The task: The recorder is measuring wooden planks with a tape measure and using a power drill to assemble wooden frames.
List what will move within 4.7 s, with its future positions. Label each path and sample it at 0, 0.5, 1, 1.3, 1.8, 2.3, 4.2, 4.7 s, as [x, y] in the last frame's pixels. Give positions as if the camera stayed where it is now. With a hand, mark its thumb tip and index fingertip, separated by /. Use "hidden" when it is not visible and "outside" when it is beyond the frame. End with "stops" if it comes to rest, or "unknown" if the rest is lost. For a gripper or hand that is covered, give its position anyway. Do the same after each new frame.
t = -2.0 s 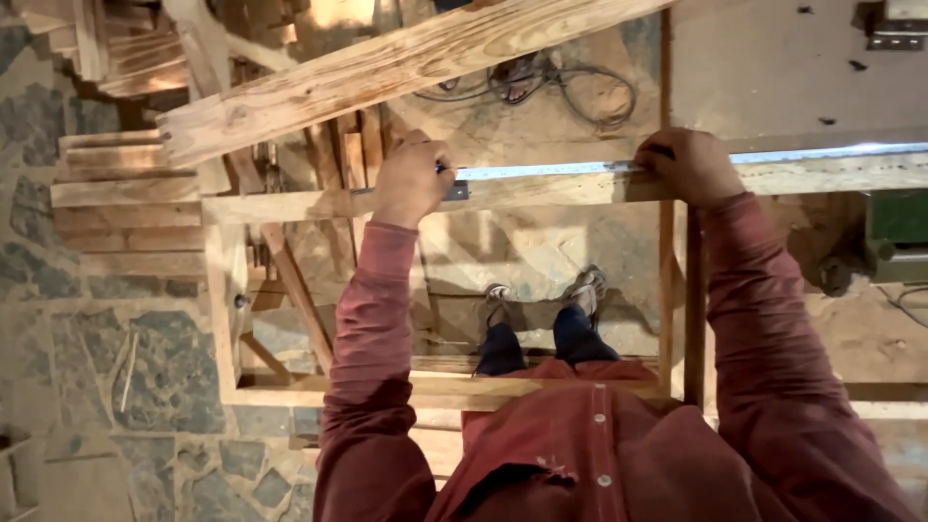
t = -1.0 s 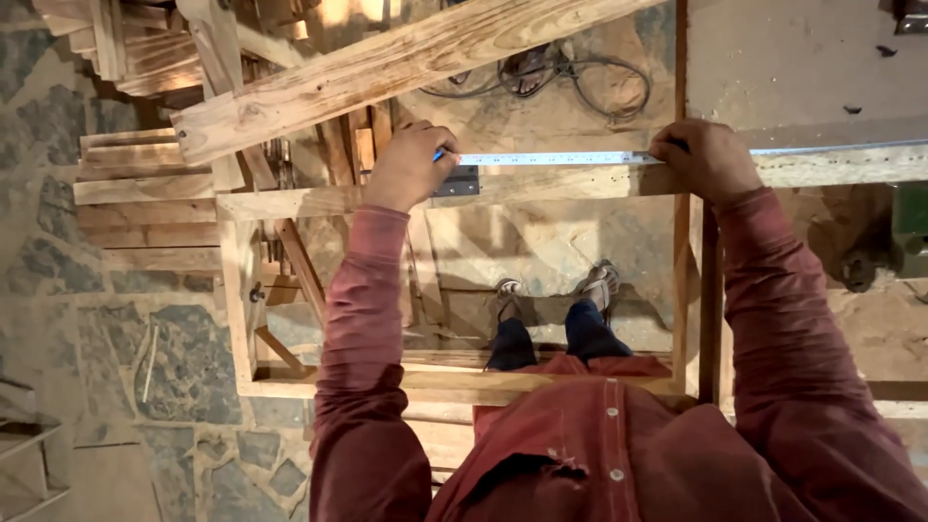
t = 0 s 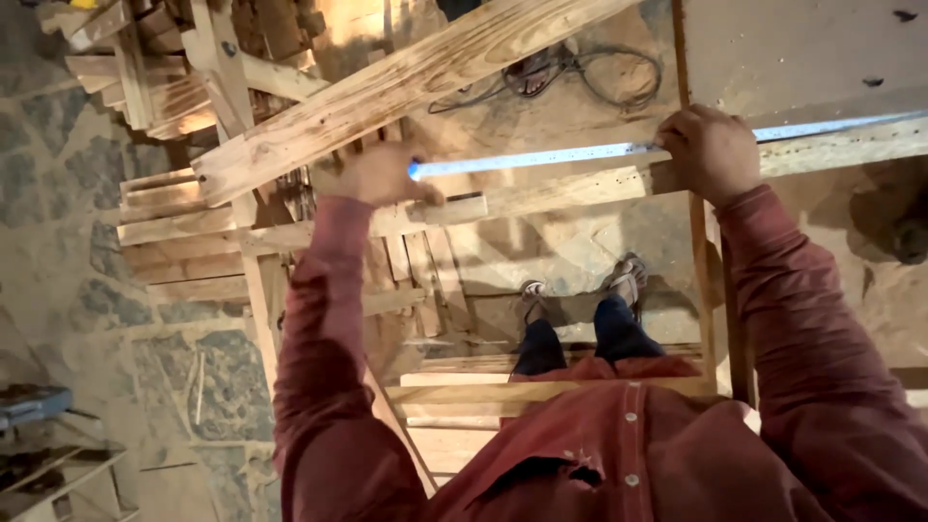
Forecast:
blue tape measure: [416, 171] [421, 173] [418, 172] [422, 185] [427, 188] [426, 187] [458, 197] [478, 200]
metal hinge with small wooden block: [457, 209] [457, 209] [457, 209] [457, 209] [457, 209] [457, 209] [484, 196] [536, 193]
left hand: [439, 194]/[426, 169] [437, 179]/[433, 174] [430, 179]/[426, 180] [437, 189]/[434, 189] [442, 192]/[439, 189] [443, 192]/[439, 188] [492, 215]/[481, 196] [513, 221]/[505, 182]
right hand: [662, 136]/[668, 139] [664, 147]/[665, 142] [660, 154]/[664, 153] [665, 162]/[669, 153] [676, 152]/[675, 148] [673, 155]/[672, 148] unknown

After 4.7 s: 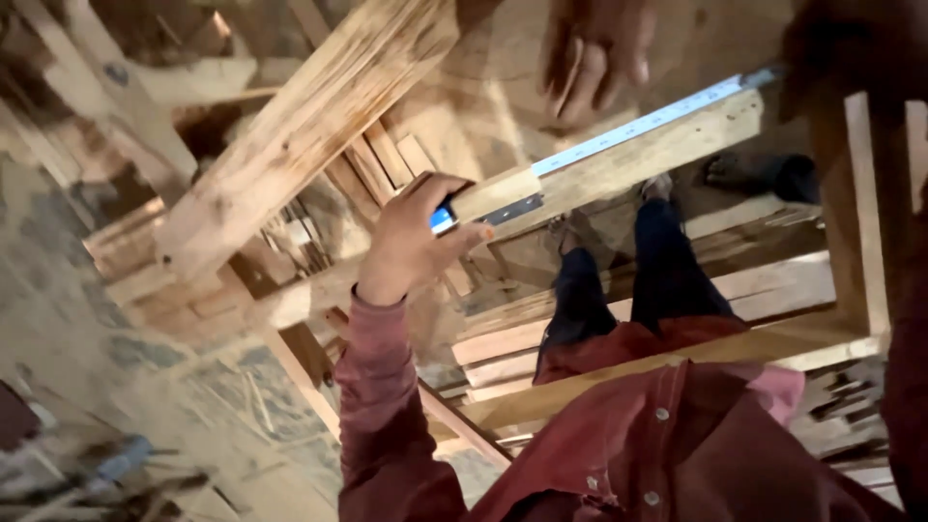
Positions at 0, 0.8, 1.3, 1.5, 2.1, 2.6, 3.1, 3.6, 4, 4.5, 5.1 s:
blue tape measure: [442, 219] [500, 198] [564, 178] [589, 170] [661, 148] [439, 262] [431, 225] [480, 203] [447, 193] [436, 173] [376, 238]
metal hinge with small wooden block: [500, 202] [495, 187] [491, 177] stops
left hand: [488, 231]/[466, 184] [521, 276]/[511, 209] [484, 187]/[500, 171] [526, 181]/[546, 164] [663, 195]/[668, 112] [444, 263]/[436, 248] [428, 233]/[422, 237] [428, 239]/[406, 216] [398, 232]/[373, 207] [422, 244]/[371, 230] [422, 223]/[371, 194]

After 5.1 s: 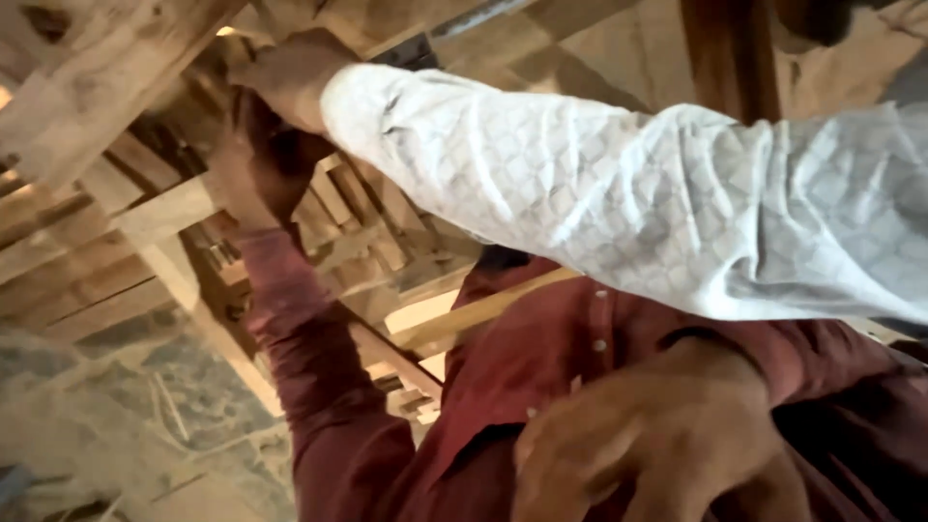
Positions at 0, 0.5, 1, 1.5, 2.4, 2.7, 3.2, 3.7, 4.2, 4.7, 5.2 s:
blue tape measure: [283, 142] [224, 143] [296, 131] [303, 108] [310, 97] [333, 61] [334, 68] hidden hidden hidden hidden
left hand: [334, 130]/[276, 92] [288, 131]/[261, 105] [312, 139]/[285, 108] [315, 117]/[304, 89] [293, 70]/[288, 64] outside [277, 8]/[280, 36] [287, 54]/[299, 98] [277, 55]/[297, 113] [309, 48]/[332, 93] [296, 22]/[296, 28]
right hand: outside [394, 240]/[365, 219] [379, 91]/[344, 76] [595, 234]/[593, 209] [613, 232]/[600, 240] [581, 123]/[564, 136] [493, 22]/[483, 34] [459, 40]/[455, 39] [454, 43]/[454, 40] [449, 51]/[464, 45] [454, 52]/[459, 44]

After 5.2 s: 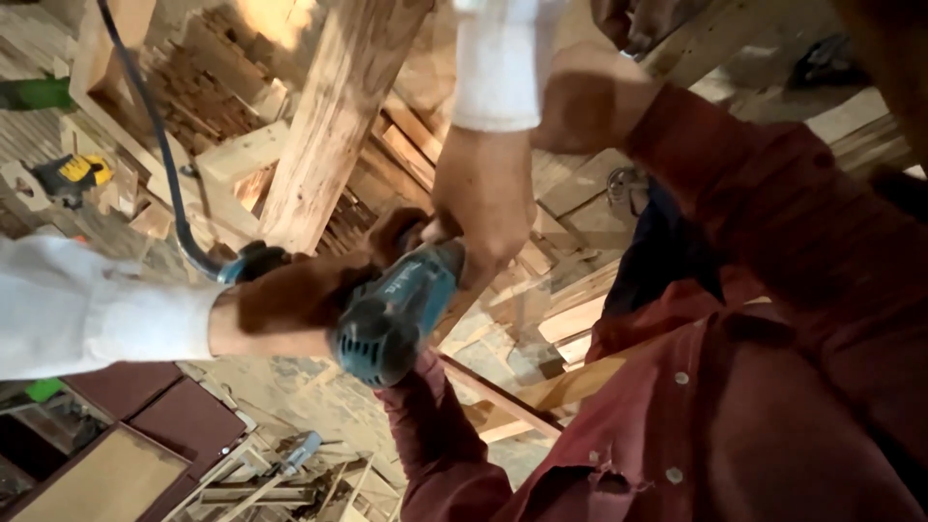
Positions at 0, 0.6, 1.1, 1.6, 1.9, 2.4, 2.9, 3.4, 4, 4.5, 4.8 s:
blue tape measure: hidden [411, 241] [409, 237] [403, 262] stops
left hand: [354, 210]/[360, 203] [423, 230]/[421, 224] [414, 234]/[414, 226] [412, 249]/[413, 242] stops
right hand: [518, 128]/[523, 109] [543, 179]/[538, 157] [539, 212]/[522, 180] [485, 231]/[470, 192] [485, 231]/[470, 184] [479, 278]/[443, 262] [493, 246]/[440, 255] [753, 278]/[756, 231] [752, 272]/[756, 234] [757, 273]/[762, 235] [760, 271]/[767, 234]

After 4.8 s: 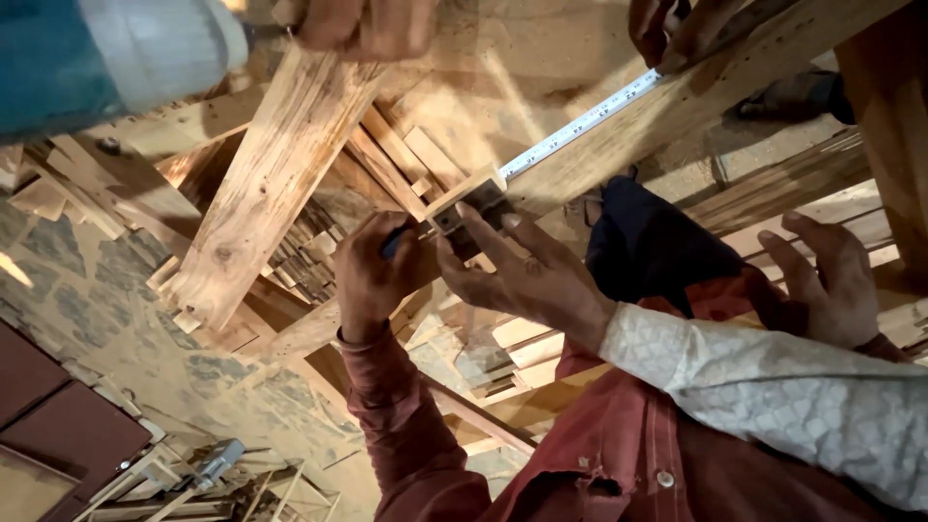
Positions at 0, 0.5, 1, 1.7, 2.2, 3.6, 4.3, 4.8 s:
blue tape measure: [396, 241] [398, 231] hidden hidden [368, 183] hidden hidden hidden
left hand: [409, 232]/[409, 224] [412, 229]/[409, 216] [272, 247]/[395, 260] [410, 217]/[406, 205] [378, 181]/[379, 175] [415, 194]/[374, 164] [420, 194]/[380, 161] [412, 188]/[376, 160]
right hand: [750, 273]/[765, 237] [754, 265]/[767, 230] [771, 264]/[790, 231] [552, 212]/[518, 201] [483, 142]/[429, 150] [500, 149]/[444, 167] [472, 206]/[437, 181] [462, 223]/[423, 201]

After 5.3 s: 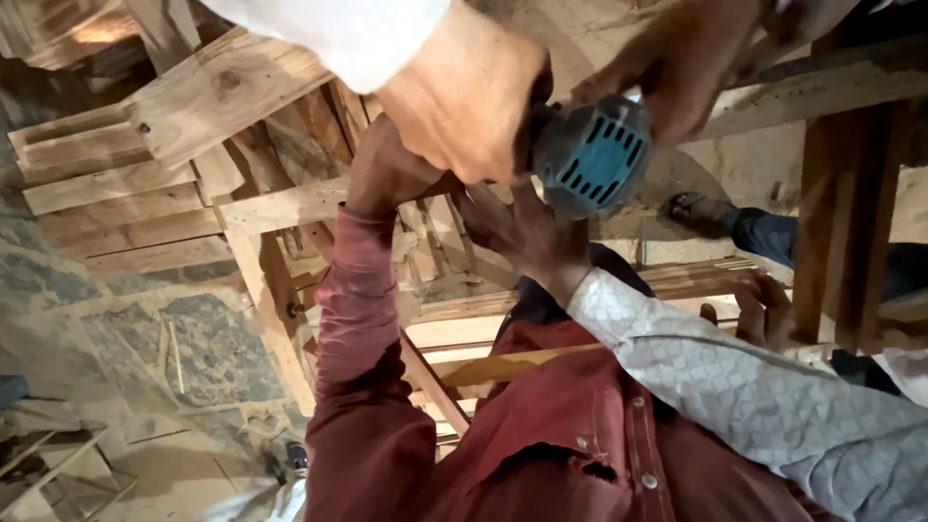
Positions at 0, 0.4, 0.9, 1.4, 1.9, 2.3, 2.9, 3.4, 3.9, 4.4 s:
blue tape measure: hidden hidden [451, 124] [452, 102] [449, 66] [436, 54] [437, 77] [438, 78] [440, 77] [439, 69]
left hand: [462, 162]/[449, 125] [460, 147]/[455, 124] [467, 132]/[462, 125] [469, 108]/[469, 105] [469, 74]/[466, 72] [458, 63]/[451, 62] [456, 81]/[456, 73] [458, 79]/[455, 71] [457, 81]/[454, 74] [459, 73]/[456, 67]
right hand: [483, 231]/[466, 189] [513, 213]/[477, 175] [687, 200]/[612, 182] [710, 282]/[733, 249] [693, 266]/[706, 241] [710, 240]/[703, 213] [694, 210]/[634, 209] [724, 215]/[678, 214] [710, 216]/[675, 213] [709, 216]/[676, 210]

